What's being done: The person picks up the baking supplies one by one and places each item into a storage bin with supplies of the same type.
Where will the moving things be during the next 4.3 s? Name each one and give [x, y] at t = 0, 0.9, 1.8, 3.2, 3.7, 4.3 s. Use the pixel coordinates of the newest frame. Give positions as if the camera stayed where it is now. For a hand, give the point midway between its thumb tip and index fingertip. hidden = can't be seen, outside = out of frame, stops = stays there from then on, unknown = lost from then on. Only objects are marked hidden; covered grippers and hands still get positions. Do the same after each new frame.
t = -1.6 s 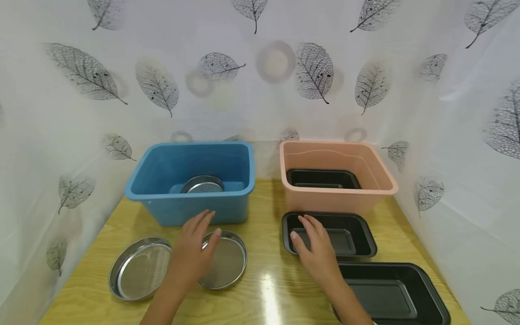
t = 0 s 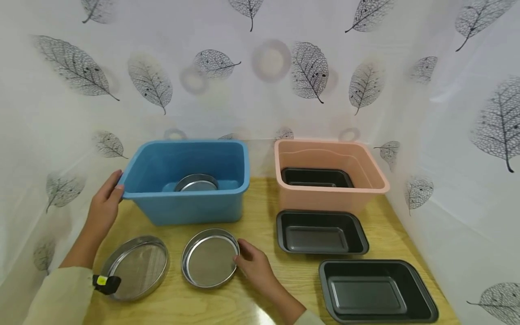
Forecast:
round metal sieve: [210, 259] [210, 263] [209, 254] [197, 191] [191, 162] [190, 156]
right hand: [235, 247] [233, 252] [235, 241] [226, 181] [219, 156] [213, 151]

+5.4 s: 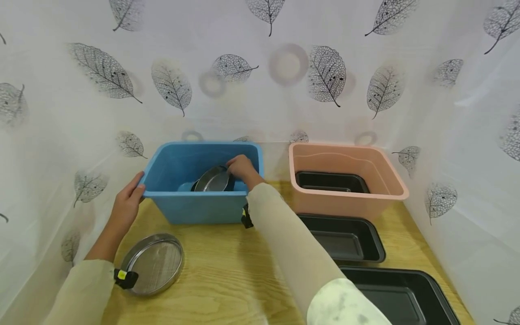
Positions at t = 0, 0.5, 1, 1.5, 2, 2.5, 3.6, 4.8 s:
round metal sieve: [153, 265] [153, 265] [153, 265] [153, 265] [153, 265] [153, 265] [152, 264] [163, 254]
right hand: [226, 169] [219, 159] [213, 156] [209, 178] [197, 224] [182, 243] [168, 254] [182, 241]

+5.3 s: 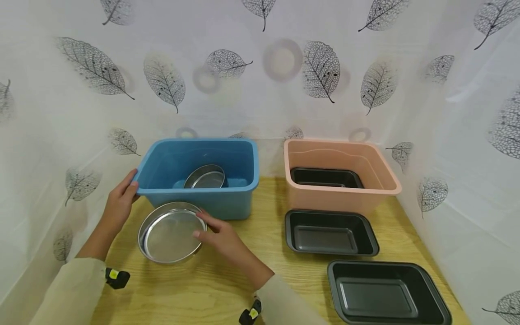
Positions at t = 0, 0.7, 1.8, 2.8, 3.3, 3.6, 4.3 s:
round metal sieve: [172, 233] [174, 205] [199, 156] [205, 173] [198, 175] stops
right hand: [194, 222] [199, 195] [214, 147] [213, 161] [212, 160] [211, 156] [220, 140]

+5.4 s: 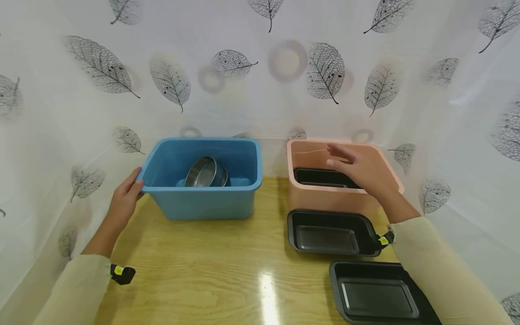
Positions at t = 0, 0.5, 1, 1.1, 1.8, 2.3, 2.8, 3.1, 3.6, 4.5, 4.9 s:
black loaf pan: [333, 234] [333, 234] [333, 234] [333, 234] [333, 234] [333, 234] [338, 236] [339, 235] [337, 234] [352, 235] [360, 220]
left hand: [138, 172] [137, 170] [143, 171] [161, 176] [267, 216] [287, 221] [294, 223] [295, 223] [293, 222] [293, 215] [289, 202]
right hand: [328, 153] [388, 162] [399, 175] stops

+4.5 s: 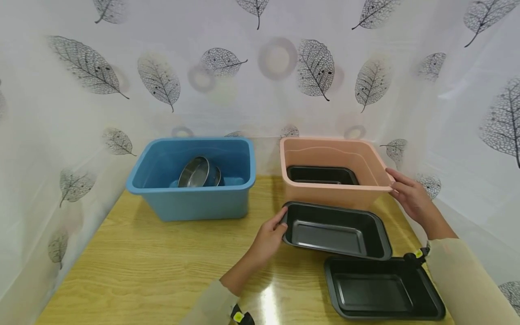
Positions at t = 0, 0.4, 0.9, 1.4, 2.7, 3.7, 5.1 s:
black loaf pan: [335, 231] [335, 216] [328, 183] [322, 157] [326, 163] [326, 167] [325, 176]
left hand: [287, 213] [281, 200] [272, 172] [276, 147] [301, 143] [298, 149] [312, 139]

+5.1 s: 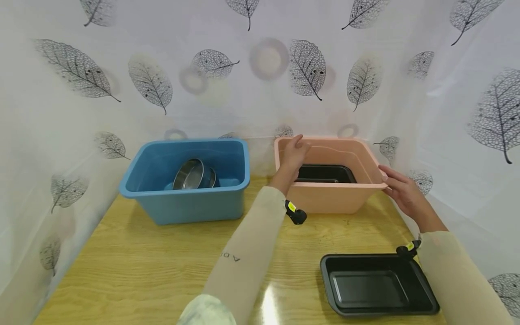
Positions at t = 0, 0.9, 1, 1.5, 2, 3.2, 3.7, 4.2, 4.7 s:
black loaf pan: [379, 285] [379, 285] [379, 285] [379, 285] [378, 285] [372, 275] [355, 263] [341, 245] [335, 235]
left hand: [305, 138] [314, 186] [313, 199] [323, 252] [333, 271] [322, 260] [305, 245] [291, 231] [282, 221]

